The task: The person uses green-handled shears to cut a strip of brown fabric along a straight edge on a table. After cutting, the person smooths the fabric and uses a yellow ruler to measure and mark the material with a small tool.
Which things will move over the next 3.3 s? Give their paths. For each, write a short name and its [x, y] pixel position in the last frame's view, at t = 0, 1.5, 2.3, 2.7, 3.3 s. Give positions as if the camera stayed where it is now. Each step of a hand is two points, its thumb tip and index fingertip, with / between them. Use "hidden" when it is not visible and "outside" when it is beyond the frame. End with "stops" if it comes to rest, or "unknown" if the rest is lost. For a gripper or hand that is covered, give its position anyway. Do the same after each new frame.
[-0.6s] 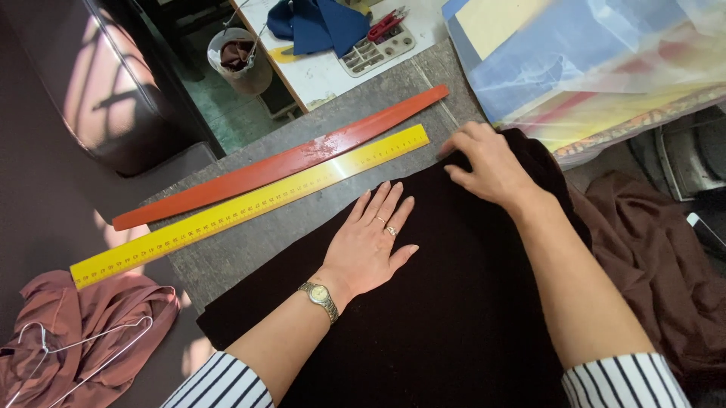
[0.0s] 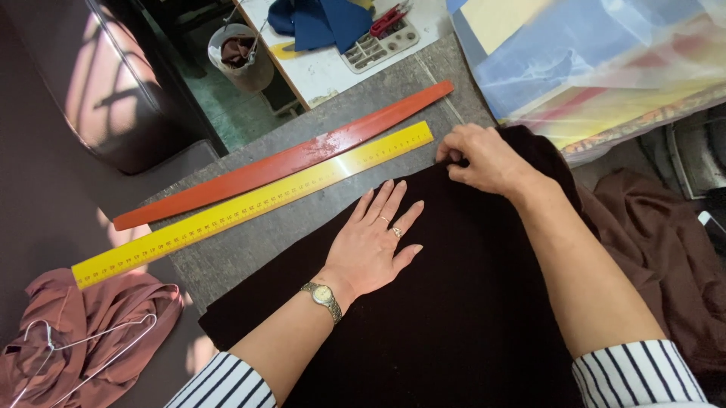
dark brown fabric: [437, 287] [433, 283] [449, 275] [448, 275] [450, 293]
left hand: [420, 247]/[421, 203] [423, 244]/[422, 200] [459, 229]/[453, 178] stops
right hand: [448, 171]/[448, 162] [446, 154]/[449, 149] [470, 158]/[473, 148] [474, 149]/[474, 140] [496, 172]/[491, 155]

